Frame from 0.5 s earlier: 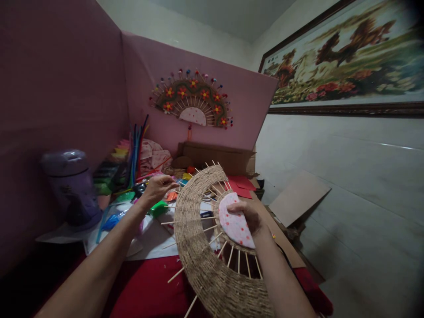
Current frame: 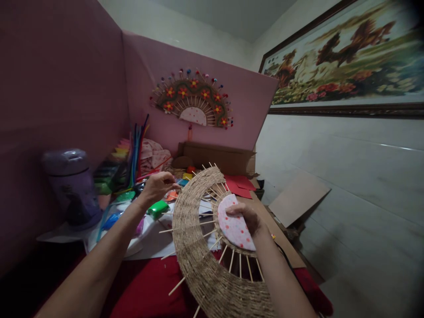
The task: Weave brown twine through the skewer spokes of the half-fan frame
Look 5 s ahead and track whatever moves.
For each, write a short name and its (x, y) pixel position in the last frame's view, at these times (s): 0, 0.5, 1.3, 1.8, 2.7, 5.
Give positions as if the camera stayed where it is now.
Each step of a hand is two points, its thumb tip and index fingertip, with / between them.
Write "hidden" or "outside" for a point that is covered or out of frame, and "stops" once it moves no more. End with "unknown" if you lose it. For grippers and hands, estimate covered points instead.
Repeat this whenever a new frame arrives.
twine-woven half-fan frame: (205, 234) (203, 237) (203, 238) (197, 242) (188, 246) (197, 159)
left hand: (181, 186)/(174, 185) (181, 189)/(175, 192) (181, 186)/(180, 187) (179, 182)/(177, 182) (174, 186)/(164, 190) (195, 183)/(203, 179)
right hand: (229, 213)/(224, 215) (229, 216)/(225, 220) (229, 217)/(226, 220) (225, 222)/(223, 226) (219, 231)/(224, 229) unknown

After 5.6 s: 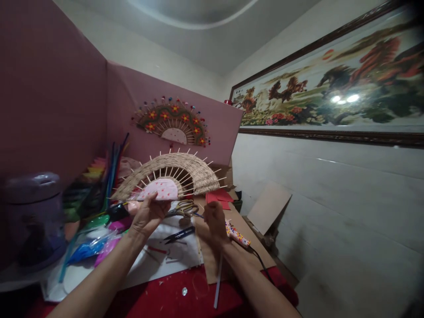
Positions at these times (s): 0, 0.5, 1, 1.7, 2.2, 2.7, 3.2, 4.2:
twine-woven half-fan frame: (167, 175) (169, 178) (168, 178) (168, 182) (165, 182) (161, 181) (161, 181) (162, 184)
right hand: (206, 205)/(207, 208) (205, 215)/(204, 215) (217, 197)/(214, 188) (208, 204)/(207, 199) (208, 212)/(206, 206) (215, 222)/(210, 219) (210, 225)/(203, 222) (212, 234)/(206, 230)

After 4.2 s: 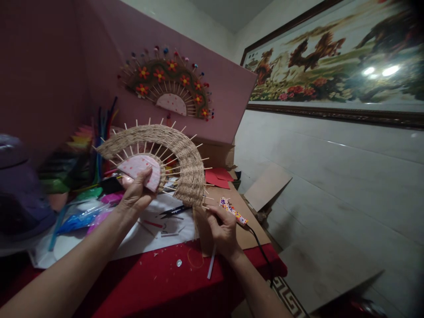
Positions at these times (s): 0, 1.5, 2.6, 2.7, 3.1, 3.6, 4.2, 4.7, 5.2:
twine-woven half-fan frame: (154, 158) (155, 161) (161, 168) (163, 169) (167, 173) (169, 174) (172, 178) (175, 181) (176, 183)
right hand: (208, 214)/(203, 209) (206, 207)/(203, 207) (212, 201)/(209, 200) (212, 199)/(210, 200) (208, 199)/(207, 202) (210, 195)/(209, 196) (217, 188)/(217, 190) (214, 188)/(214, 190) (212, 187)/(210, 189)

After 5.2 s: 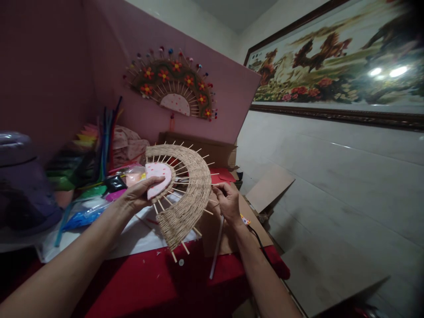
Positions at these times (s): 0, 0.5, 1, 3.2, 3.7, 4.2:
twine-woven half-fan frame: (179, 183) (176, 188) (172, 194) (165, 201) (165, 203) (166, 207)
left hand: (164, 181)/(168, 173) (161, 184)/(165, 175) (160, 186)/(164, 181) (154, 188)/(160, 187) (156, 191)/(161, 190) unknown
right hand: (214, 187)/(213, 189) (215, 183)/(215, 187) (212, 184)/(215, 188) (209, 178)/(209, 179) (208, 177)/(208, 179) (212, 175)/(214, 178)

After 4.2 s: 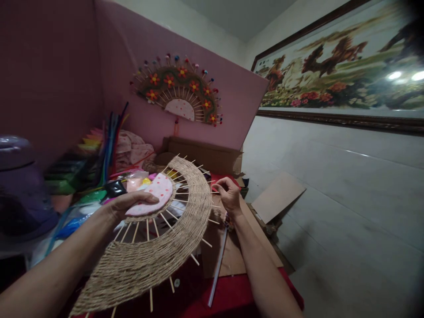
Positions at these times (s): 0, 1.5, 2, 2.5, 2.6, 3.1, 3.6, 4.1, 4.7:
twine-woven half-fan frame: (164, 216) (177, 206) (177, 156) (187, 152) (193, 156) (182, 181) (179, 185) (180, 184) (187, 180)

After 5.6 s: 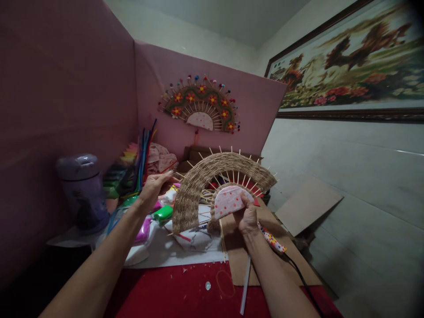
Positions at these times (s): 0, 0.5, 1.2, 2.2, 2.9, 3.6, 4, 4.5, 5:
twine-woven half-fan frame: (221, 183) (226, 181) (228, 180) (228, 180) (232, 177) (238, 175) stops
small ball of brown twine: (213, 227) (213, 227) (213, 227) (213, 227) (200, 210) (194, 215) stops
left hand: (174, 172)/(178, 182) (179, 184)/(182, 183) (183, 180)/(182, 183) (183, 181)/(185, 181) (184, 184)/(184, 184) (182, 183)/(183, 183) (181, 184)/(184, 180) (190, 189)/(191, 188) (193, 187)/(191, 190)
right hand: (240, 194)/(240, 191) (240, 193)/(240, 191) (244, 193)/(244, 191) (247, 192)/(243, 189) (249, 191)/(245, 189) (254, 190)/(249, 187) (259, 191)/(254, 188) stops

